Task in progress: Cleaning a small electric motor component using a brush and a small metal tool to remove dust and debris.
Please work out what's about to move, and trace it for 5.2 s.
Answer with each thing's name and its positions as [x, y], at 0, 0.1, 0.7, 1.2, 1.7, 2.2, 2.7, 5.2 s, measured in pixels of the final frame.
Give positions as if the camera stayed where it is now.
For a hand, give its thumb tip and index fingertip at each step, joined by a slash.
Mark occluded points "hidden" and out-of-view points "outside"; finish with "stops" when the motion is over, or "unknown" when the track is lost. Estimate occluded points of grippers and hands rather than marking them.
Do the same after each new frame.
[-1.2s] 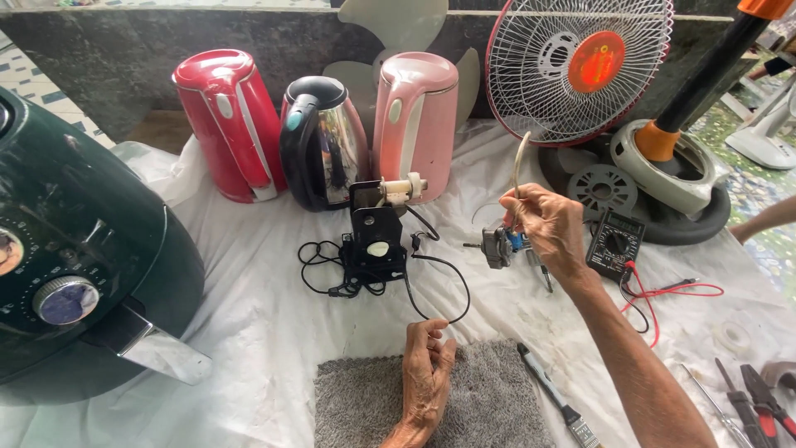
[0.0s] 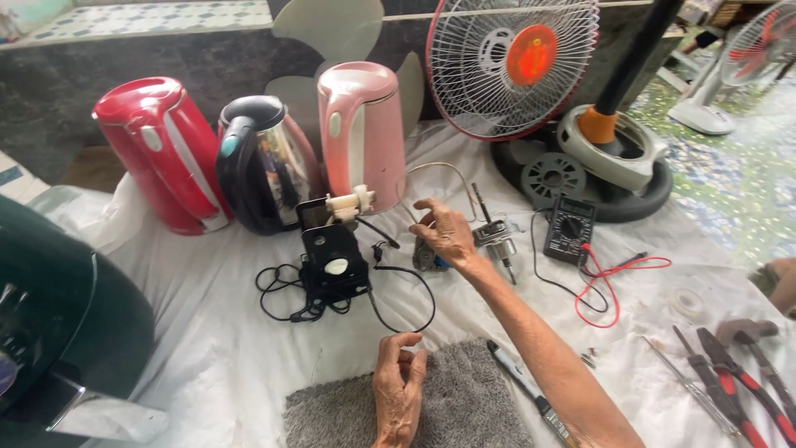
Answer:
right hand: [404, 230]/[409, 209] [403, 232]/[410, 209] [496, 336]/[486, 321] [597, 402]/[594, 392] [583, 368]/[579, 351] [598, 369]/[594, 364] [609, 367]/[606, 364] unknown

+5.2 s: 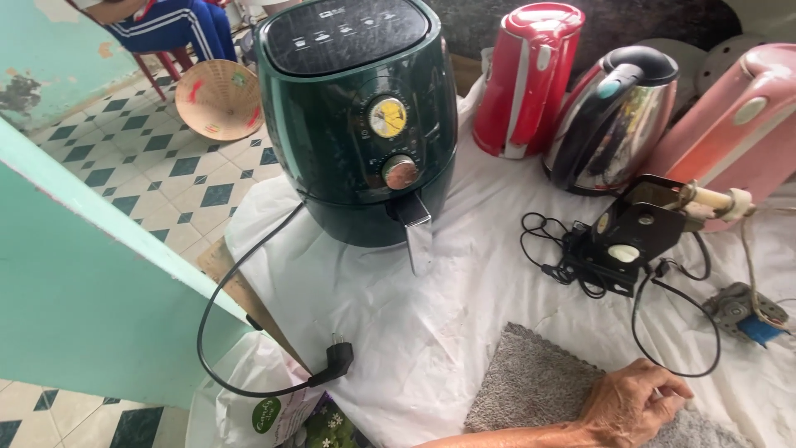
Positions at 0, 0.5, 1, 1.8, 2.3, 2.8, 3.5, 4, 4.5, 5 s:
black bracket motor assembly with white fitting and cord: [632, 239] [632, 239] [632, 239] [632, 239] [642, 238] [652, 243] [652, 236] [648, 242] stops
left hand: [678, 398]/[683, 392] [679, 404]/[685, 398] [670, 402]/[684, 402] [627, 348]/[609, 314] [669, 256]/[593, 208] [688, 258]/[618, 201] [678, 259]/[629, 198] [553, 343]/[635, 324] [474, 300]/[503, 295] [676, 275]/[727, 239]

